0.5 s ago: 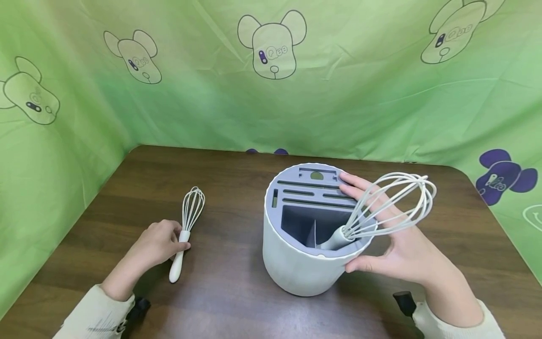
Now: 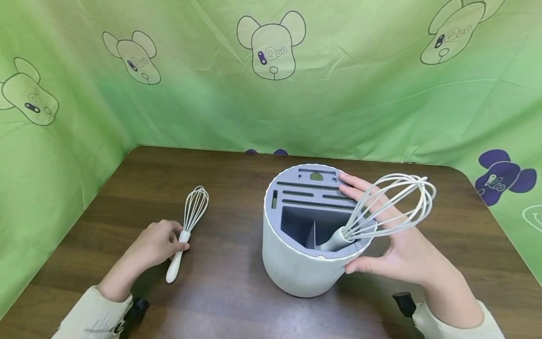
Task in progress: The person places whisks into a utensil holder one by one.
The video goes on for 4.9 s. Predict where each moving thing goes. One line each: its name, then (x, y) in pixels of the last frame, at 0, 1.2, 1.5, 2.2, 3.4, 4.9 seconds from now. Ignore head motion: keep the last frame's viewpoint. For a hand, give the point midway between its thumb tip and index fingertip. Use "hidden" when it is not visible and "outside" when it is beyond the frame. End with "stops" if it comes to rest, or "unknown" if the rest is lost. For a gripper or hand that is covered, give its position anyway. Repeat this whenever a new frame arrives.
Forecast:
small white whisk: (185, 234) (189, 224) (189, 219) (194, 206) (211, 194) (236, 170)
left hand: (202, 242) (206, 230) (207, 223) (210, 211) (233, 205) (263, 177)

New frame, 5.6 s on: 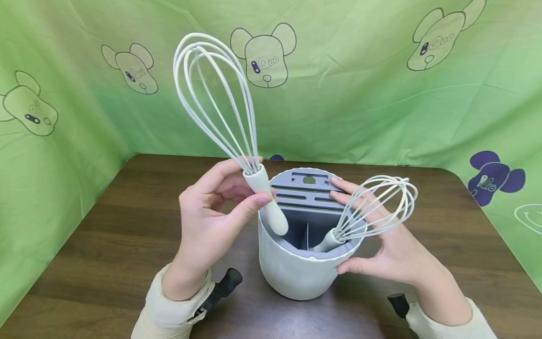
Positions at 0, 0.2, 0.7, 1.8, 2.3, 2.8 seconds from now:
small white whisk: (255, 175) (265, 178) (286, 196) (294, 226) (293, 229) (290, 231)
left hand: (279, 182) (287, 187) (305, 204) (312, 230) (311, 220) (309, 212)

